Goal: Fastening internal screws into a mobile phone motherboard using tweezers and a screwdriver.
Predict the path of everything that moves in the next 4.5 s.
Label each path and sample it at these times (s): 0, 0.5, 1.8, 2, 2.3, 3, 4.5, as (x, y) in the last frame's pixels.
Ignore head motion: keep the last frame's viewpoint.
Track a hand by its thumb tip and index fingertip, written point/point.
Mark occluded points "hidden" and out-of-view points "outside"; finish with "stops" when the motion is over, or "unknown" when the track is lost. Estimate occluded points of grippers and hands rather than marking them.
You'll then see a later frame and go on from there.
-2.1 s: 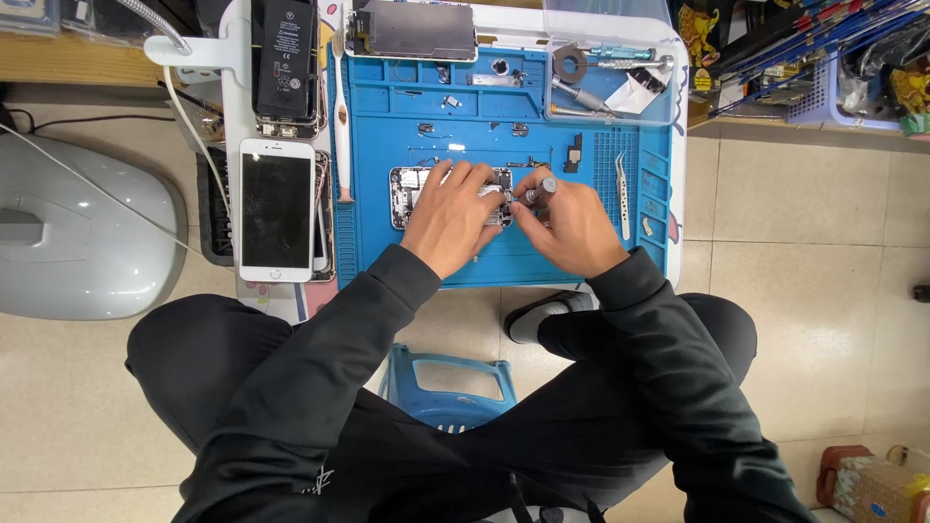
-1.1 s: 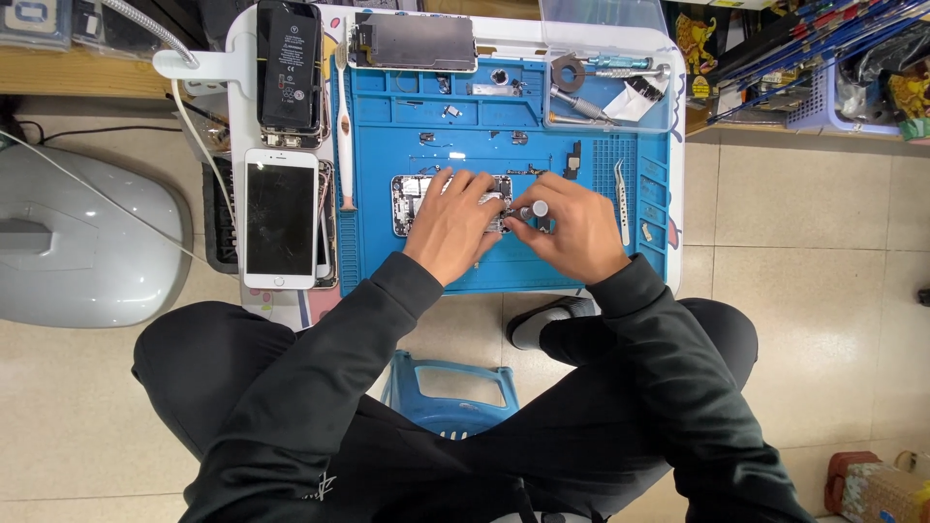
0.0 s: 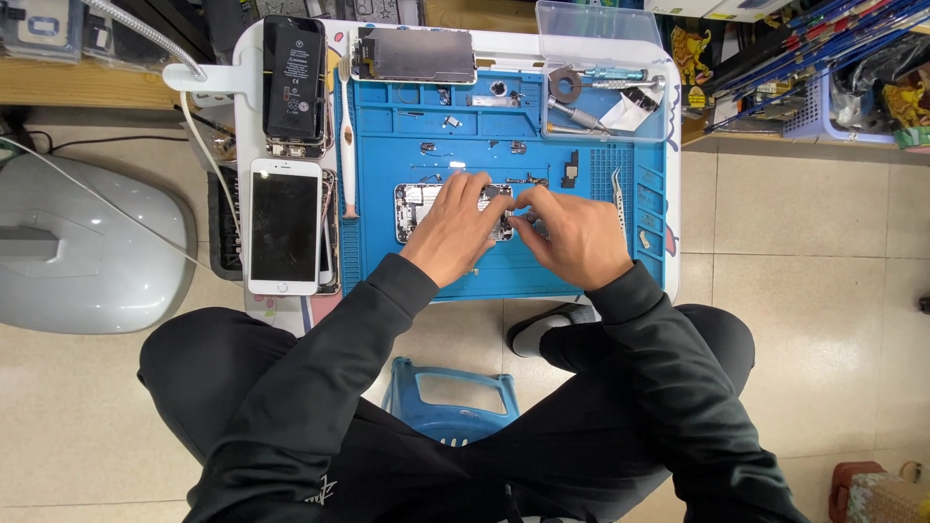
left hand: (487, 239)/(502, 203) (495, 236)/(501, 208) (492, 238)/(494, 224) stops
right hand: (518, 218)/(517, 205) (522, 219)/(524, 214) (523, 225)/(523, 233) (520, 219)/(524, 212) (525, 221)/(527, 223) (529, 217)/(531, 224) (522, 219)/(519, 198)

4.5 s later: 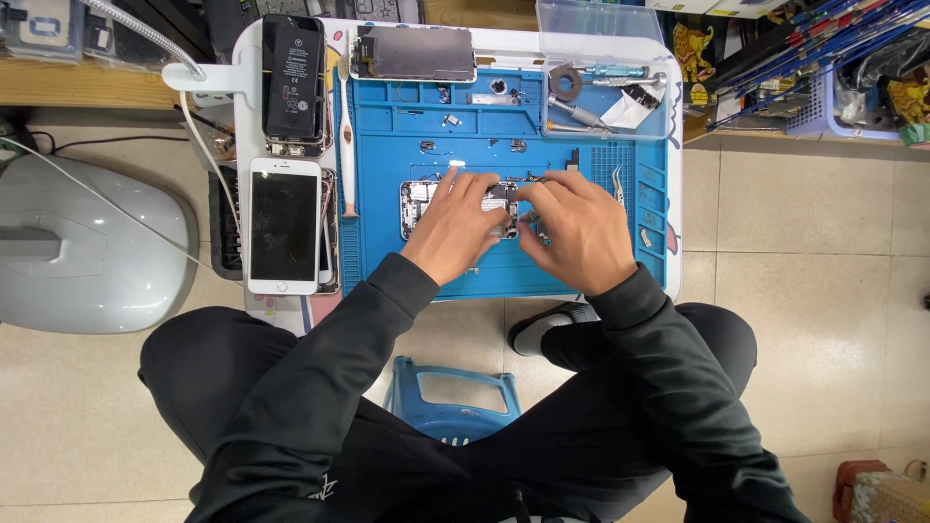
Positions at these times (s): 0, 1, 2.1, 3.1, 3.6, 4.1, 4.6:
silver precision screwdriver: (529, 218) (525, 219) (531, 222) (628, 116) (621, 101) (631, 109) (611, 113)
curved metal tweezers: (618, 187) (618, 187) (618, 187) (618, 187) (618, 187) (618, 187) (631, 206)
right hand: (521, 218)/(519, 197) (531, 225)/(524, 213) (536, 227)/(526, 219) (619, 121)/(621, 102) (612, 106)/(615, 92) (622, 112)/(623, 94) (629, 208)/(633, 212)

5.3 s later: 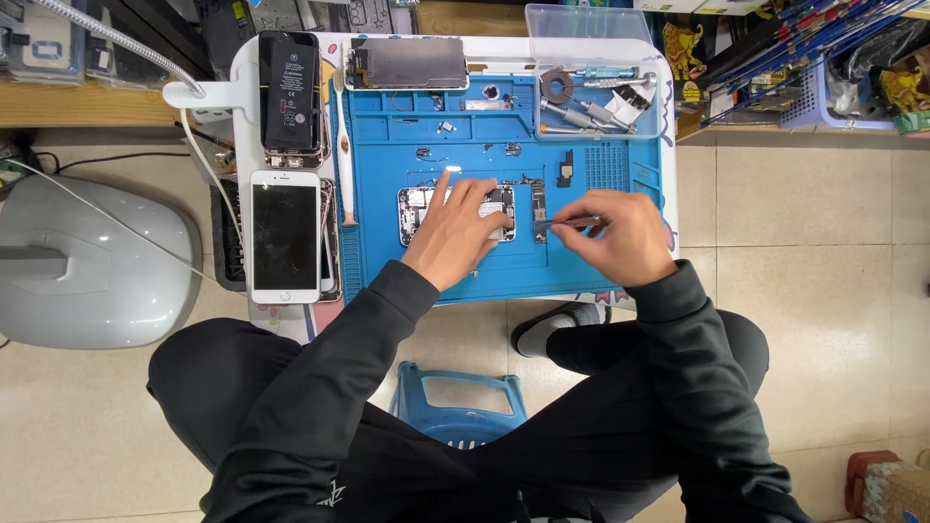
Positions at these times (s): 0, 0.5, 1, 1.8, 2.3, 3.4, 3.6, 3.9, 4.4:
curved metal tweezers: (578, 222) (554, 229) (543, 235) (544, 228) stops
right hand: (562, 222)/(554, 219) (534, 232)/(533, 224) (527, 236)/(527, 229) (528, 230)/(526, 224) stops

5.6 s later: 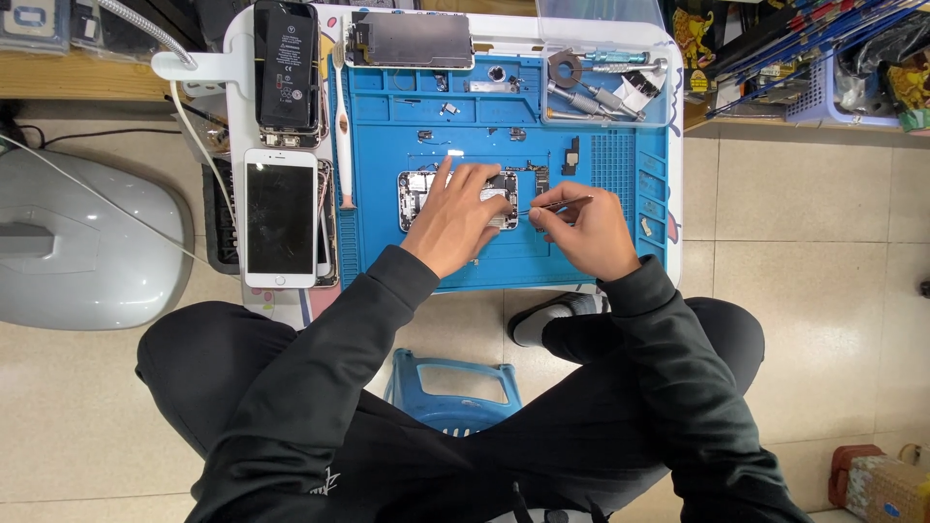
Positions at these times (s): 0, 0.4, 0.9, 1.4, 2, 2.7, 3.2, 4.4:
curved metal tweezers: (561, 205) (568, 197) (579, 189) (579, 188) (586, 202) (562, 226) (561, 228) (493, 252)
left hand: (492, 229)/(500, 211) (494, 215)/(501, 197) (507, 199)/(512, 197) (512, 198)/(514, 199) (502, 182)/(505, 182) (502, 184)/(508, 182) (503, 184)/(508, 185) (465, 223)/(471, 191)
right hand: (535, 212)/(533, 206) (536, 205)/(534, 197) (541, 195)/(538, 193) (544, 196)/(540, 192) (550, 191)/(547, 183) (539, 213)/(528, 210) (538, 210)/(527, 211) (471, 257)/(462, 253)

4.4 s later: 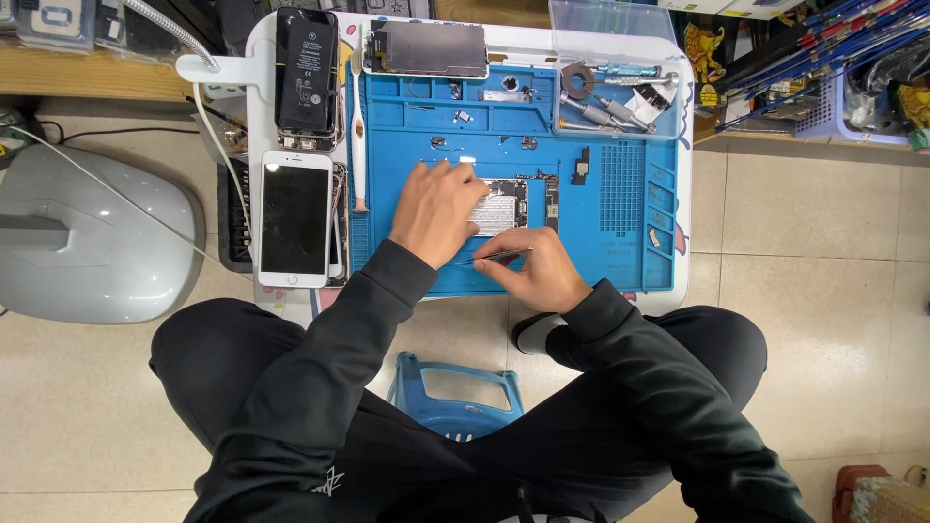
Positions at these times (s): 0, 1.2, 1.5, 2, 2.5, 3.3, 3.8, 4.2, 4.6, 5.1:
curved metal tweezers: (503, 257) (497, 261) (497, 261) (525, 245) (559, 224) (556, 228) stops
right hand: (481, 262)/(472, 258) (476, 263)/(467, 262) (477, 262)/(468, 260) (497, 255)/(490, 251) (547, 220)/(537, 219) (545, 225)/(539, 224) stops

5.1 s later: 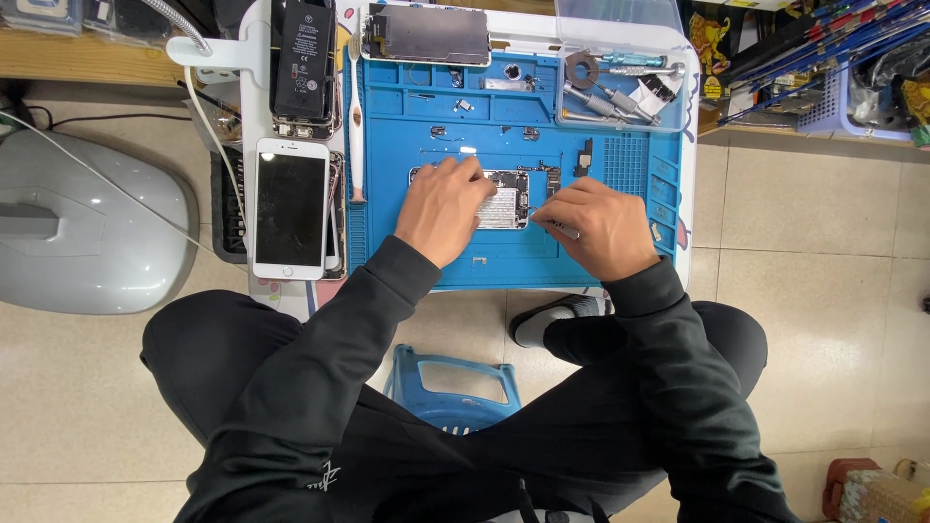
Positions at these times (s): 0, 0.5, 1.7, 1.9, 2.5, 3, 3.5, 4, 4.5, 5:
curved metal tweezers: (558, 225) (558, 224) (561, 217) (560, 217) (563, 201) (556, 201) (561, 200) (582, 188) (587, 188) (588, 203)
left hand: (471, 217)/(485, 195) (471, 217)/(486, 194) (470, 216)/(486, 195) (470, 216)/(486, 195) (472, 216)/(486, 195) (473, 217)/(488, 195) (472, 215)/(487, 195) (508, 217)/(517, 188) (516, 201)/(526, 199) (518, 194)/(529, 180)
right hand: (543, 221)/(539, 222) (542, 219)/(537, 219) (548, 214)/(541, 207) (548, 214)/(540, 207) (543, 203)/(544, 204) (538, 200)/(540, 204) (542, 199)/(541, 204) (553, 183)/(543, 191) (554, 181)/(545, 190) (556, 197)/(552, 187)

